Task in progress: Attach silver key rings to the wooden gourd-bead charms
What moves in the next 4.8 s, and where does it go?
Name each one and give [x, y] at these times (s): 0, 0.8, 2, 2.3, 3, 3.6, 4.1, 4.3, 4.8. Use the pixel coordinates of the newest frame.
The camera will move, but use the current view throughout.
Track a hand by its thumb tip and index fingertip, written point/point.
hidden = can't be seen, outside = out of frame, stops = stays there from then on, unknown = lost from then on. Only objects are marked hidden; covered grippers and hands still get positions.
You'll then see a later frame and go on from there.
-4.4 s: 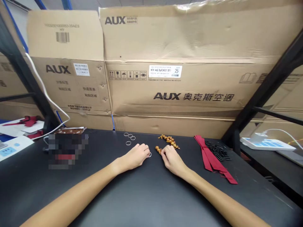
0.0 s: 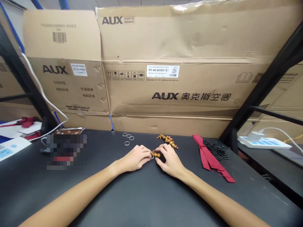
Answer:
silver key ring: [151, 154] [149, 156] [150, 155] [150, 156] [150, 154] [157, 134] stops
wooden gourd-bead charm: [156, 154] [156, 156] [156, 154] [155, 157] [156, 151] [157, 137] stops
left hand: [150, 159]/[152, 161] [150, 160]/[149, 159] [149, 159]/[149, 161] [148, 158]/[149, 160] [149, 158]/[149, 156] [150, 157]/[148, 147] [151, 161]/[150, 148] stops
right hand: [159, 157]/[156, 153] [156, 157]/[157, 157] [157, 155]/[158, 156] [155, 159]/[155, 159] [159, 154]/[160, 156] [155, 154]/[157, 150] [153, 163]/[153, 148] [153, 163]/[152, 148] unknown

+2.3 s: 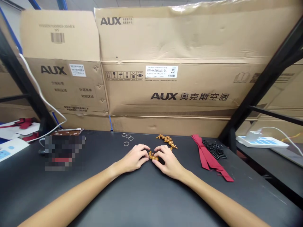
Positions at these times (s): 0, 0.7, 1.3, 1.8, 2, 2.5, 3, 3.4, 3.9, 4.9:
silver key ring: [149, 156] [150, 154] [156, 134] stops
silver key ring: [126, 144] [126, 144] [126, 144] [126, 144] [126, 144] [126, 144] [126, 144] [126, 144] [133, 146] [147, 152]
wooden gourd-bead charm: [154, 157] [155, 151] [157, 137] stops
wooden gourd-bead charm: [173, 146] [173, 146] [173, 146] [173, 146] [173, 146] [173, 146] [173, 146] [173, 145] [173, 145] [163, 150]
left hand: [148, 158]/[148, 160] [148, 158]/[148, 157] [150, 157]/[148, 147] [150, 161]/[149, 148] [150, 162]/[150, 148] [150, 160]/[150, 149] [150, 160]/[150, 149] [147, 156]/[140, 146] [148, 157]/[143, 146] [145, 153]/[148, 154]
right hand: [155, 160]/[155, 159] [158, 154]/[160, 156] [155, 154]/[156, 151] [153, 163]/[152, 148] [153, 164]/[152, 148] unknown

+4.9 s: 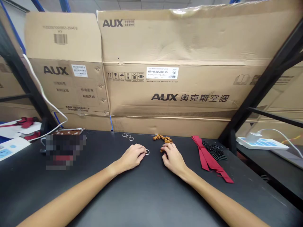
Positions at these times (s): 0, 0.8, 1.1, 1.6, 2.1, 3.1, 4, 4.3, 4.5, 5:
silver key ring: [147, 152] [148, 156] [147, 157] [146, 155] [147, 155] [150, 159] stops
wooden gourd-bead charm: [163, 151] [160, 154] [160, 154] [159, 155] stops
left hand: [145, 153]/[148, 154] [146, 154]/[147, 154] [146, 153]/[145, 155] [146, 157]/[146, 158] [147, 155]/[147, 159] [151, 163]/[148, 161] [150, 159]/[149, 161] [150, 160]/[150, 161] stops
right hand: [166, 153]/[160, 151] [160, 154]/[159, 156] [160, 154]/[158, 156] [160, 154]/[158, 156] [158, 154]/[157, 158] [156, 157]/[156, 158] [157, 156]/[156, 159] [156, 158]/[156, 160] [158, 155]/[158, 158] [158, 155]/[157, 158]

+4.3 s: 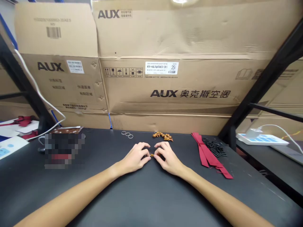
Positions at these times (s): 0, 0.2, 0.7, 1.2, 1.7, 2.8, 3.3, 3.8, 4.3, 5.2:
silver key ring: [149, 154] [150, 155] [150, 155] [149, 154] [153, 139] stops
silver key ring: [130, 136] [130, 136] [130, 136] [130, 136] [130, 136] [130, 136] [136, 139] [146, 147] [146, 150] [146, 152]
wooden gourd-bead charm: [156, 155] [157, 153] [157, 153] [158, 153] [158, 135] stops
wooden gourd-bead charm: [168, 138] [168, 138] [168, 138] [168, 138] [168, 138] [168, 138] [168, 138] [167, 139] [161, 150] [160, 152]
left hand: [150, 158]/[149, 159] [150, 158]/[150, 159] [151, 159]/[150, 159] [149, 156]/[148, 157] [149, 156]/[147, 145] [149, 157]/[148, 146] [142, 148]/[139, 141] [146, 154]/[149, 149] [145, 152]/[146, 153] [145, 152]/[145, 156]
right hand: [156, 155]/[156, 157] [157, 152]/[157, 156] [157, 153]/[157, 156] [157, 152]/[157, 153] [156, 152]/[156, 146] [154, 156]/[155, 146] [154, 157]/[155, 146] [163, 145]/[164, 141] [161, 150]/[160, 151] [158, 151]/[157, 155]

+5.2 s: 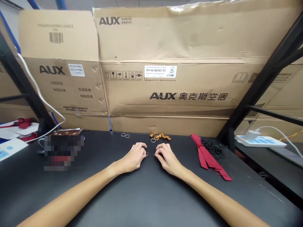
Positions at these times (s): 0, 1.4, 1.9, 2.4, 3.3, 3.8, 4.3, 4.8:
silver key ring: [145, 154] [149, 157] [149, 158] [148, 157] [149, 156] [148, 156] [149, 152] [150, 142]
wooden gourd-bead charm: [160, 154] [156, 157] [157, 157] [156, 156] [156, 156] [156, 155] [157, 149] [157, 141]
left hand: [144, 154]/[145, 158] [149, 156]/[148, 161] [149, 160]/[147, 161] [148, 157]/[148, 160] [148, 159]/[148, 160] [148, 158]/[148, 161] [149, 159]/[149, 156] [146, 155]/[144, 146]
right hand: [157, 153]/[157, 157] [154, 157]/[153, 159] [156, 157]/[156, 158] [156, 155]/[156, 157] [157, 154]/[157, 157] [157, 154]/[157, 156] [157, 155]/[157, 153] [154, 159]/[155, 147]

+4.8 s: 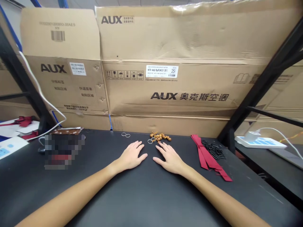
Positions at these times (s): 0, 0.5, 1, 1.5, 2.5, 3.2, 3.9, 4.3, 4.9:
silver key ring: [128, 136] [128, 136] [128, 136] [128, 136] [150, 153] [149, 156] [149, 158] stops
wooden gourd-bead charm: [167, 137] [167, 137] [167, 137] [167, 137] [162, 150] [157, 155] stops
left hand: [147, 155]/[145, 146] [150, 162]/[148, 148] [150, 160]/[149, 147] [149, 158]/[147, 146] [149, 160]/[152, 155] [149, 157]/[147, 159] [148, 155]/[148, 160] [149, 158]/[148, 161] [150, 159]/[149, 162]

